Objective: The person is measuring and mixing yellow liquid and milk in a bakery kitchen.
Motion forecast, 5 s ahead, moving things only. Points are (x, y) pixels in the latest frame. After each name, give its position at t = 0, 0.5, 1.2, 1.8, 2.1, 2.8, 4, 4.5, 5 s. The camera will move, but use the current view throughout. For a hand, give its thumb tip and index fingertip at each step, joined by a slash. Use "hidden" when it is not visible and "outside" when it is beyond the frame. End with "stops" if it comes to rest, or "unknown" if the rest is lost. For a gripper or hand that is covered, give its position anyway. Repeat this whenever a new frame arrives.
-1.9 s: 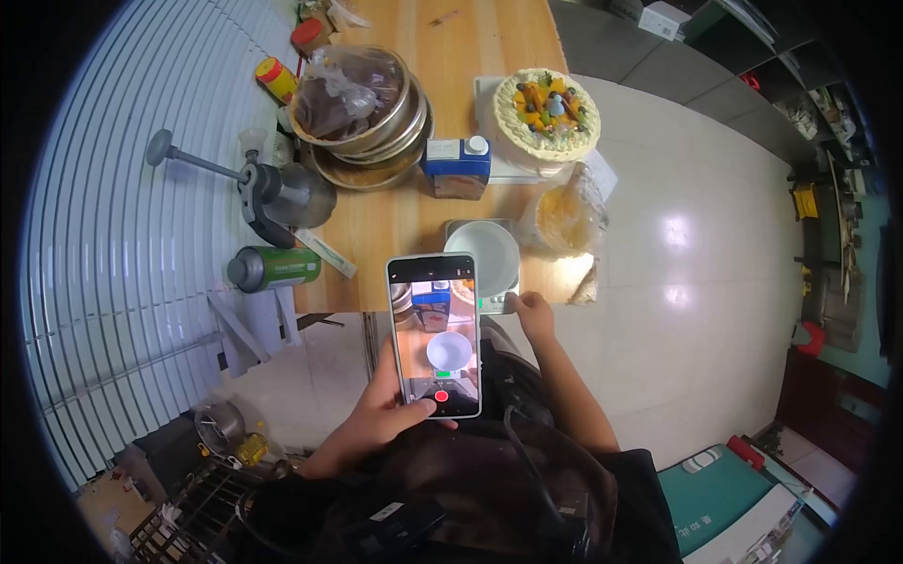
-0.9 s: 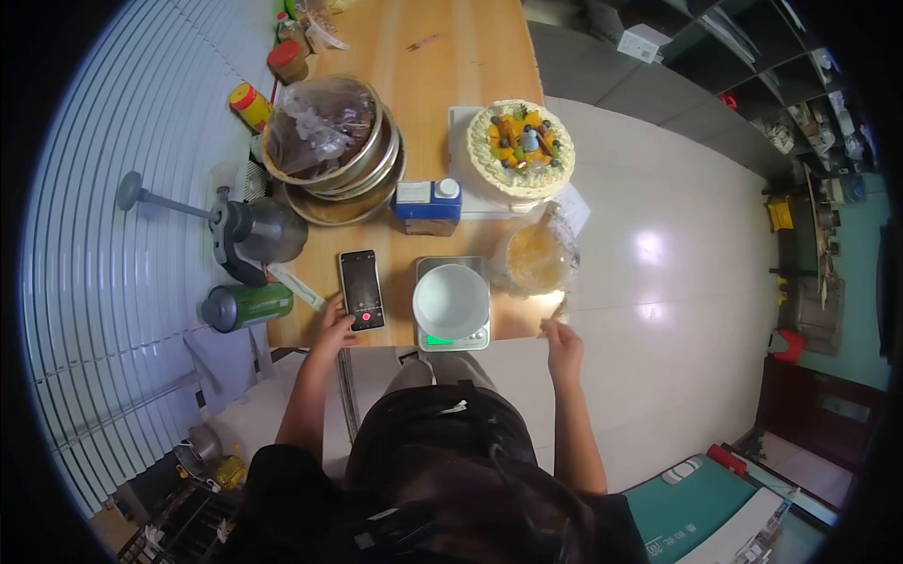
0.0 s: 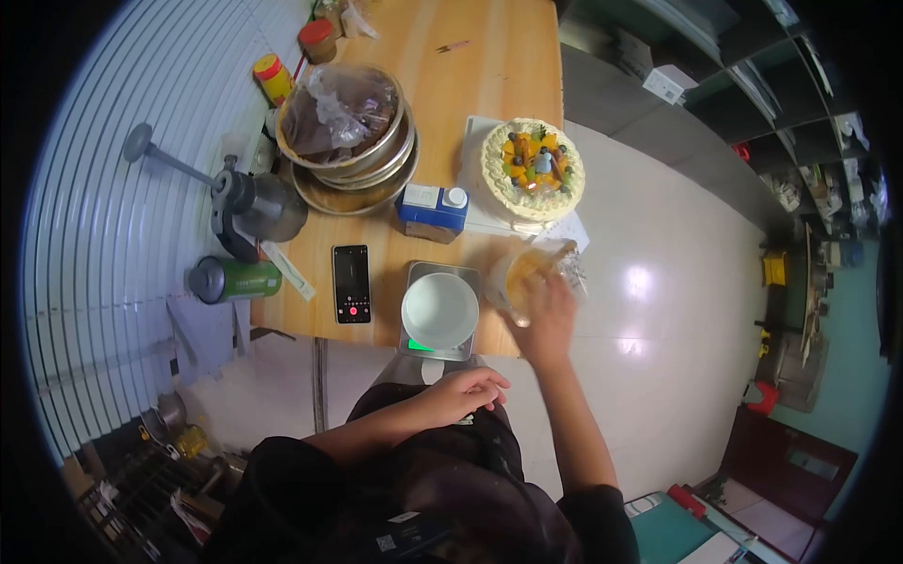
clear plastic bag: (547, 274) (530, 272) (549, 287) (567, 280) (579, 268) (586, 280) (572, 294) stops
large paper tub of yellow liquid: (528, 281) (528, 281) (528, 293) (529, 289) (531, 287) (540, 307) (536, 306) stops
wooden spatula: hidden (557, 283) (557, 283) (557, 283) (557, 283) (557, 283) (557, 283) (557, 283) (559, 303)
left hand: (495, 394)/(507, 389) (506, 334)/(502, 321) (506, 323)/(481, 311) (509, 309)/(488, 303) (513, 309)/(501, 296) (518, 317)/(512, 304) (474, 379)/(462, 349) (505, 362)/(481, 335) (510, 331)/(502, 314)
right hand: (517, 305)/(527, 289) (522, 314)/(528, 311) (583, 302)/(583, 302) (607, 285)/(600, 280) (629, 267)/(622, 267) (604, 295)/(609, 284) (602, 300)/(599, 299) (604, 299)/(602, 301) (600, 308)/(593, 305)

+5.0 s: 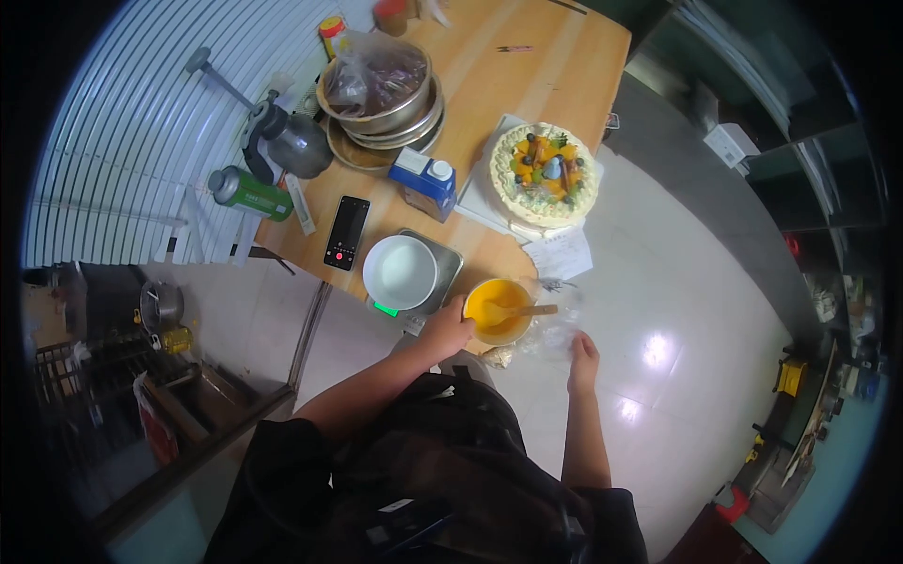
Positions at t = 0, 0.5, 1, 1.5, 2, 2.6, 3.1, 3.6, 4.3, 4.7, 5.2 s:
clear plastic bag: (552, 321) (514, 304) (496, 295) stops
large paper tub of yellow liquid: (498, 312) (444, 357) (391, 370) (362, 359) (449, 392) (679, 523) (757, 500) (790, 481) (804, 472) (803, 469) (800, 480)
wooden spatula: (525, 310) (479, 367) (418, 381) (380, 369) (480, 444) (695, 548) (762, 518) (791, 494) (805, 481) stops
left hand: (468, 321)/(468, 303) (407, 363)/(412, 340) (349, 377)/(358, 350) (316, 375)/(327, 346) (387, 389)/(404, 327) (686, 533)/(681, 493) (772, 497)/(763, 483) (801, 478)/(792, 471) (810, 468)/(804, 464) (809, 465)/(805, 462) (803, 476)/(797, 478)
right hand: (576, 337)/(572, 332) (557, 282)/(551, 279) (482, 360)/(491, 323) (392, 392)/(431, 323) (469, 450)/(514, 379) (675, 552)/(682, 512) (751, 513)/(743, 507) (789, 490)/(778, 488) (804, 477)/(795, 480) (803, 477)/(799, 483) (805, 480)/(803, 483)

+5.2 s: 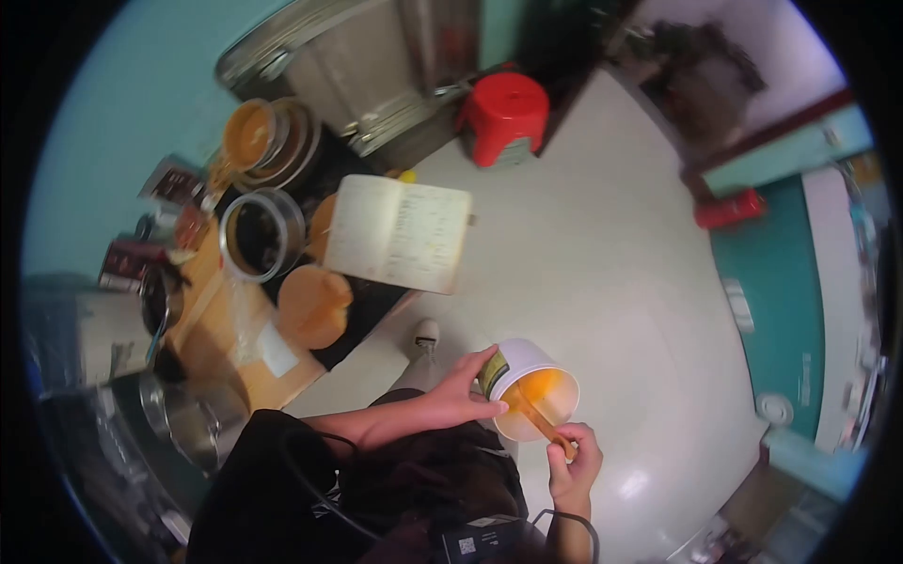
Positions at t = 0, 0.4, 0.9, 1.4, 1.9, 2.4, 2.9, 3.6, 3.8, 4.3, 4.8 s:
large paper tub of yellow liquid: (531, 395) (647, 522) outside outside outside outside outside stops
wooden spatula: (543, 423) (655, 561) outside outside outside outside outside stops
left hand: (502, 408)/(493, 347) (639, 523)/(649, 481) (689, 563)/(704, 545) outside outside outside outside outside stops
right hand: (544, 445)/(559, 431) outside outside outside outside outside outside stops

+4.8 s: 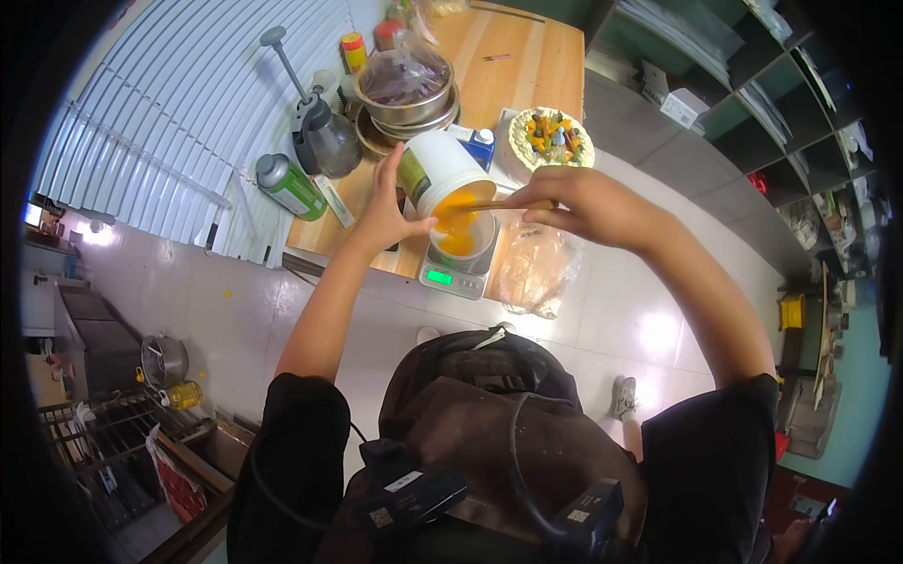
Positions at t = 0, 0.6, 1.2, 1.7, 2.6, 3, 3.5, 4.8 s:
large paper tub of yellow liquid: (446, 180) (444, 180) (440, 179) (436, 174) (435, 177) (438, 179) (425, 165) (388, 195)
wooden spatula: (491, 206) (499, 200) (480, 213) (495, 222) (533, 208) (479, 170) (493, 207) (476, 213)
left hand: (433, 221)/(401, 146) (432, 219)/(398, 143) (427, 208)/(385, 144) (421, 195)/(377, 146) (413, 188)/(376, 158) (413, 188)/(377, 159) (399, 171)/(371, 164) (361, 215)/(353, 209)
right hand: (530, 220)/(515, 203) (534, 223)/(512, 201) (513, 233)/(496, 214) (530, 243)/(514, 227) (579, 190)/(564, 191) (521, 176)/(516, 161) (549, 250)/(529, 226) (489, 206)/(493, 206)

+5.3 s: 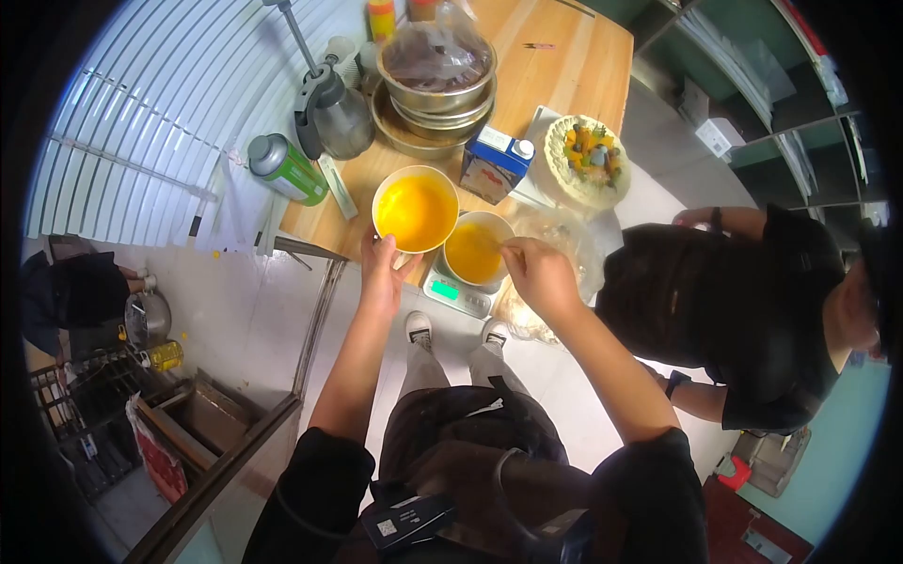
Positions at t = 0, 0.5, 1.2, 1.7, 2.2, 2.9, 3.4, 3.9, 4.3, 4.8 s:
large paper tub of yellow liquid: (416, 209) (415, 213) (438, 214) (434, 196) (425, 191) (408, 212) (414, 212) (432, 215) (423, 208) (419, 216)
wooden spatula: (495, 248) (503, 250) (559, 239) (521, 297) (546, 290) (499, 247) (546, 254) (538, 246) (553, 249) (495, 271)
left hand: (387, 236)/(381, 220) (391, 240)/(369, 227) (412, 234)/(365, 203) (396, 213)/(367, 198) (383, 208)/(365, 198) (379, 231)/(349, 222) (383, 233)/(355, 220) (412, 238)/(361, 214) (393, 234)/(355, 217) (383, 242)/(360, 224)
right hand: (510, 251)/(512, 243) (539, 240)/(527, 248) (635, 263)/(615, 249) (585, 348)/(562, 330) (621, 350)/(603, 337) (517, 236)/(514, 242) (609, 254)/(592, 256) (584, 253)/(576, 250) (593, 252)/(592, 249) (535, 315)/(535, 287)

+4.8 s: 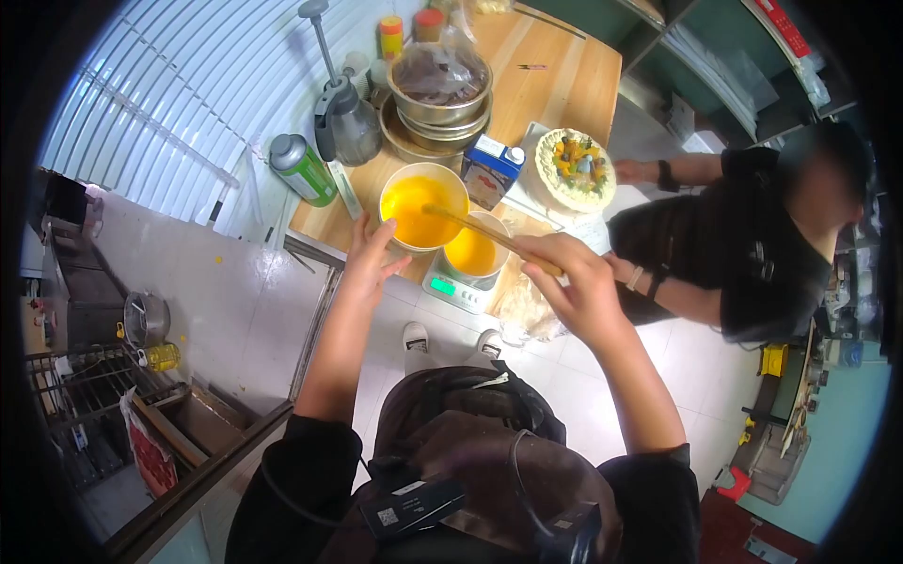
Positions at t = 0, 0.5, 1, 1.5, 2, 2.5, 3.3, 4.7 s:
large paper tub of yellow liquid: (423, 207) (403, 216) (396, 215) (403, 210) (387, 213) (388, 216) (386, 218) (351, 231)
wooden spatula: (488, 233) (457, 215) (456, 201) (494, 221) (510, 265) (506, 259) (525, 238) (387, 206)
left hand: (392, 225)/(369, 215) (370, 232)/(355, 218) (389, 241)/(336, 204) (408, 239)/(347, 199) (384, 235)/(330, 211) (384, 238)/(329, 213) (383, 242)/(328, 213) (324, 253)/(315, 237)
right hand: (523, 270)/(522, 246) (494, 214)/(493, 206) (475, 202)/(486, 198) (542, 193)/(536, 203) (540, 294)/(542, 281) (538, 289)/(540, 277) (576, 242)/(566, 248) (506, 262)/(512, 250)

